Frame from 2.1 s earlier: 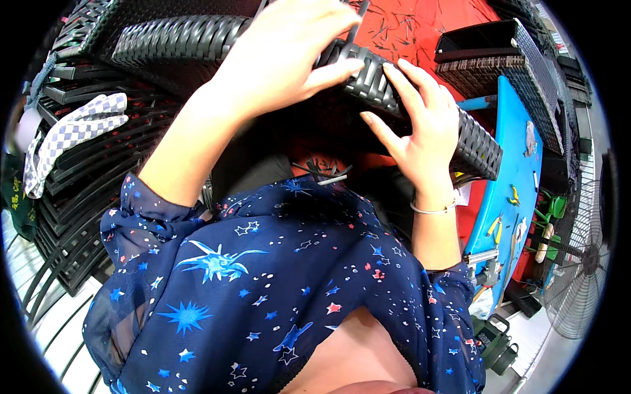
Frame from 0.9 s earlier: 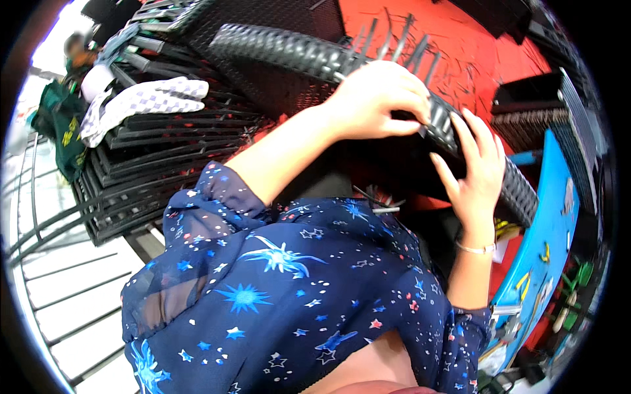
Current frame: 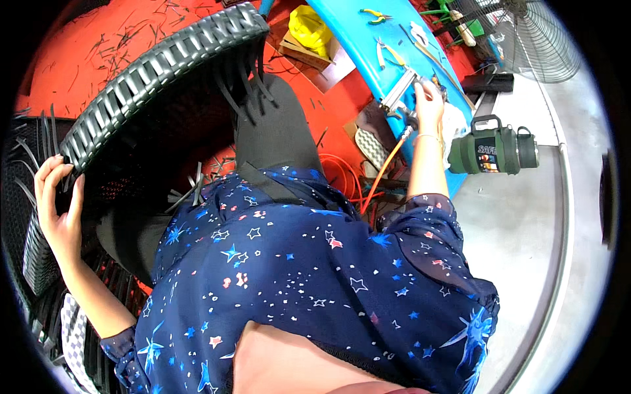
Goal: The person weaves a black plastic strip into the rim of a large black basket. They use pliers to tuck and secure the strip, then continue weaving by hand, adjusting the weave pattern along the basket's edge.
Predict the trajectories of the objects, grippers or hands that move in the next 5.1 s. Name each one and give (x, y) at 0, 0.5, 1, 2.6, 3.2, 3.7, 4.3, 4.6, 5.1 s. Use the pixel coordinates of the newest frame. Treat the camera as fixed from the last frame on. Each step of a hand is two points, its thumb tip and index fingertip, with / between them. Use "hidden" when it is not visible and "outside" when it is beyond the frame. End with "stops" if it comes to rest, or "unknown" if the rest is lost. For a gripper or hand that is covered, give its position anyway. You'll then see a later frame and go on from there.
large black woven basket: (163, 123) (158, 126) (119, 158) (104, 176) (98, 178) (99, 177) (80, 150) (107, 157) (99, 182)
yellow-handled cutting pliers: (388, 53) (388, 53) (407, 65) (90, 138) (90, 143) (102, 123) (87, 87) (107, 105) (93, 123)
black plastic strip end: (39, 135) (39, 135) (39, 135) (39, 135) (39, 135) (39, 135) (39, 135) (59, 93) (50, 106)
left hand: (73, 181)/(66, 169) (75, 180)/(69, 169) (61, 180)/(66, 171) (75, 127)/(83, 117) (77, 132)/(83, 121) (76, 131)/(83, 121) (113, 202)/(100, 205) (73, 105)/(69, 105) (71, 134)/(78, 129)
right hand: (414, 84)/(421, 85) (443, 104)/(451, 112) (396, 60)/(418, 67) (169, 110)/(156, 55) (179, 104)/(145, 54) (170, 100)/(138, 52) (180, 73)/(160, 14) (189, 84)/(165, 25) (172, 99)/(154, 47)

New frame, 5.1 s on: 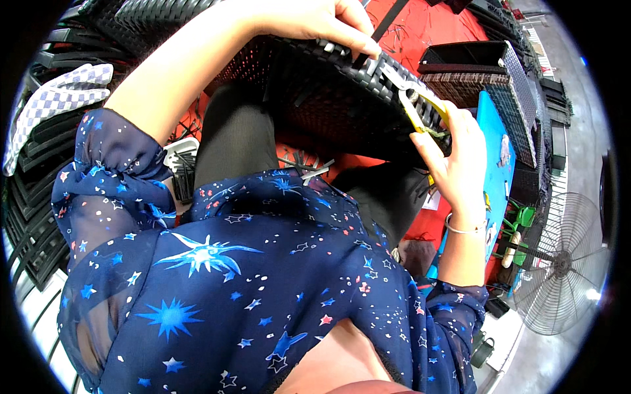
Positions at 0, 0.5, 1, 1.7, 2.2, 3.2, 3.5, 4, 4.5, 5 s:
large black woven basket: (325, 98) (322, 95) (317, 93) (316, 88) (316, 77) (333, 82) (325, 87) (315, 87) stops
yellow-handled cutting pliers: (414, 100) (403, 100) (403, 100) (405, 95) (407, 80) (419, 91) (404, 87) (403, 94) (401, 91) (392, 93)
black plastic strip end: (388, 20) (382, 24) (378, 24) (376, 20) hidden hidden hidden hidden hidden hidden
black plastic strip end: hidden hidden hidden hidden outside (414, 2) outside (393, 3) (388, 11) (373, 25)
left hand: (368, 54)/(357, 52) (377, 49)/(364, 57) (375, 47)/(360, 57) (382, 5)/(373, 28) (366, 3)/outside (372, 29)/(368, 26) (379, 31)/(373, 36) (375, 31)/(369, 36) (372, 31)/(367, 34) (366, 37)/(363, 38)
right hand: (412, 137)/(442, 105) (405, 135)/(431, 100) (410, 136)/(434, 90) (404, 129)/(427, 94) (406, 119)/(434, 80) (411, 126)/(441, 87) (403, 126)/(433, 83) (402, 133)/(429, 93) (403, 125)/(430, 83) (398, 136)/(418, 80)

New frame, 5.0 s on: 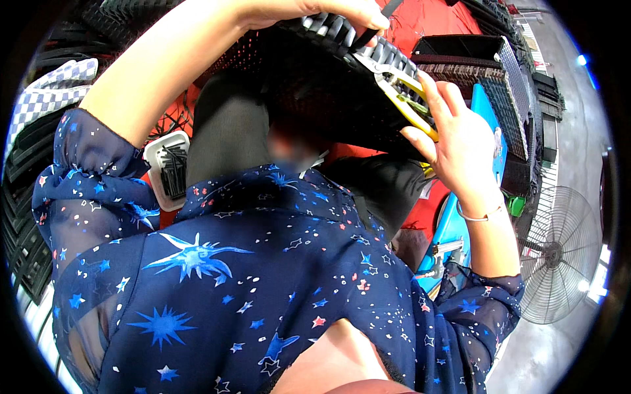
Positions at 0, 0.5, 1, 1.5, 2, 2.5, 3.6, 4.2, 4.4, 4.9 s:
large black woven basket: (320, 79) (323, 74) (325, 74) (308, 41) (323, 68) (319, 69) (308, 75) (311, 77) (309, 74) (313, 71)
yellow-handled cutting pliers: (396, 85) (396, 78) (394, 75) (418, 69) (412, 72) (415, 76) (398, 80) (388, 74) (382, 68) (380, 68)
black plastic strip end: (385, 14) (382, 13) (368, 16) hidden hidden hidden hidden hidden hidden hidden
black plastic strip end: hidden hidden hidden outside outside outside outside (366, 2) (359, 5) (355, 6)
left hand: (376, 25)/(370, 26) (376, 20)/(374, 21) outside/(374, 9) (352, 107)/(321, 93) (362, 5)/outside (355, 23)/(353, 18) (360, 23)/(350, 26) (353, 23)/(345, 26) (349, 21)/(343, 23) (348, 13)/(345, 15)
right hand: (401, 130)/(424, 73) (404, 114)/(418, 62) (400, 110)/(414, 67) (422, 97)/(432, 63) (415, 100)/(429, 67) (419, 107)/(433, 72) (401, 117)/(422, 70) (393, 110)/(409, 55) (390, 106)/(404, 52) (389, 101)/(402, 58)

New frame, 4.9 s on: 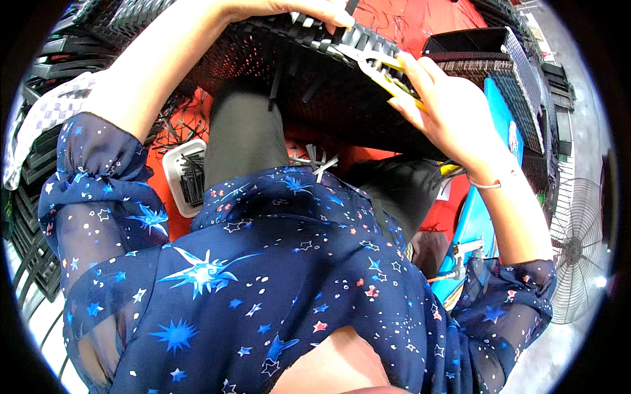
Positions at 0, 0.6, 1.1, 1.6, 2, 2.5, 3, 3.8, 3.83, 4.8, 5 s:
large black woven basket: (315, 79) (303, 58) (317, 76) (311, 84) (301, 85) (303, 81) (309, 77) (309, 56) (310, 54) (305, 75) (302, 78)
yellow-handled cutting pliers: (381, 70) (414, 61) (410, 79) (386, 71) (380, 68) (376, 68) (367, 63) (396, 67) (398, 68) (372, 60) (369, 56)
black plastic strip end: (348, 12) (308, 158) hidden hidden hidden hidden hidden hidden hidden hidden hidden
black plastic strip end: outside outside outside outside outside outside outside (312, 161) (315, 169) hidden hidden
left hand: (343, 19)/(341, 22) (301, 139)/(279, 126) (338, 15)/(329, 6) (324, 38)/(316, 34) (329, 33)/(320, 32) (328, 31)/(318, 29) (327, 32)/(319, 29) (294, 141)/(285, 128) (299, 117)/(288, 107) (306, 28)/(307, 19) (309, 25)/(311, 17)
right hand: (392, 102)/(401, 59) (416, 97)/(429, 52) (413, 110)/(428, 64) (391, 105)/(409, 53) (390, 103)/(404, 53) (384, 100)/(395, 57) (378, 98)/(391, 49) (398, 99)/(414, 51) (398, 99)/(415, 51) (379, 93)/(400, 43) (376, 93)/(396, 42)

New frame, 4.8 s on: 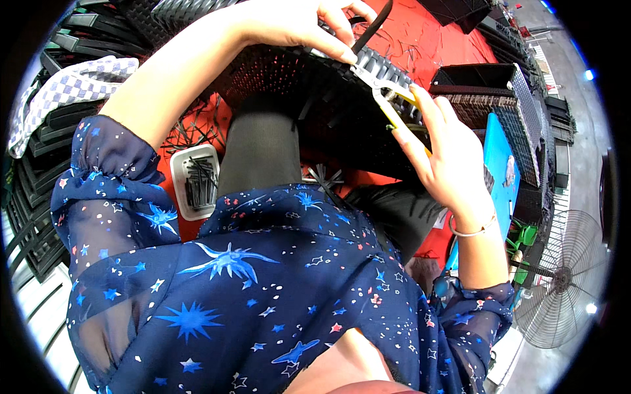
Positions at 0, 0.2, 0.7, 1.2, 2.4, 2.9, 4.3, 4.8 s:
large black woven basket: (335, 106) (332, 109) (330, 110) (330, 109) (339, 98) (332, 105) (321, 101) (329, 106)
yellow-handled cutting pliers: (393, 101) (391, 98) (387, 100) (381, 93) (406, 92) (381, 80) (386, 91) (394, 90)
black plastic strip end: hidden hidden hidden hidden (373, 0) (368, 18) (347, 24) hidden
left hand: (343, 64)/(343, 55) (346, 62)/(346, 53) (349, 61)/(348, 52) (348, 59)/(343, 52) (356, 27)/(354, 18) (339, 49)/(340, 44) (341, 16)/(346, 19) (341, 28)/(334, 20)
right hand: (395, 132)/(419, 90) (392, 131)/(416, 88) (391, 137)/(408, 87) (389, 124)/(402, 80) (407, 123)/(423, 87) (387, 113)/(407, 71) (389, 118)/(400, 78) (396, 117)/(404, 79)

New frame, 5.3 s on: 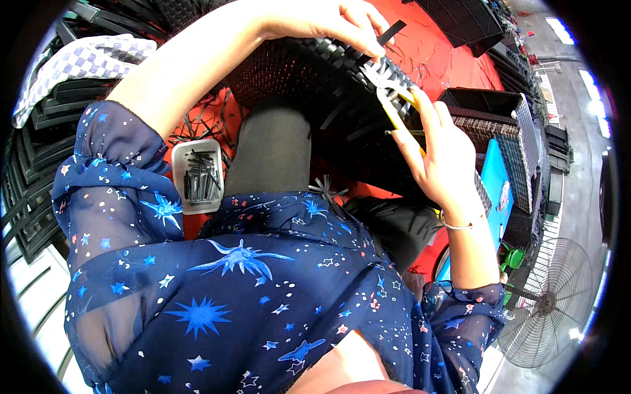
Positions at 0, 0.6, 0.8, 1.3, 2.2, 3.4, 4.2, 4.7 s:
yellow-handled cutting pliers: (397, 101) (391, 101) (387, 102) (386, 102) (404, 114) (390, 107) (388, 98) (389, 106)
black plastic strip end: (390, 33) (389, 36) (388, 39) (372, 30) hidden hidden hidden hidden
left hand: (368, 55)/(368, 54) (367, 60)/(368, 55) (365, 66)/(366, 62) (372, 10)/(380, 22) (355, 55)/(372, 41) (317, 65)/(335, 62) (320, 62)/(338, 64) (317, 55)/(338, 61)
right hand: (394, 133)/(418, 90) (393, 134)/(411, 91) (388, 138)/(408, 96) (391, 133)/(406, 97) (406, 142)/(421, 109) (402, 140)/(413, 92) (405, 131)/(412, 86) (398, 137)/(406, 98)

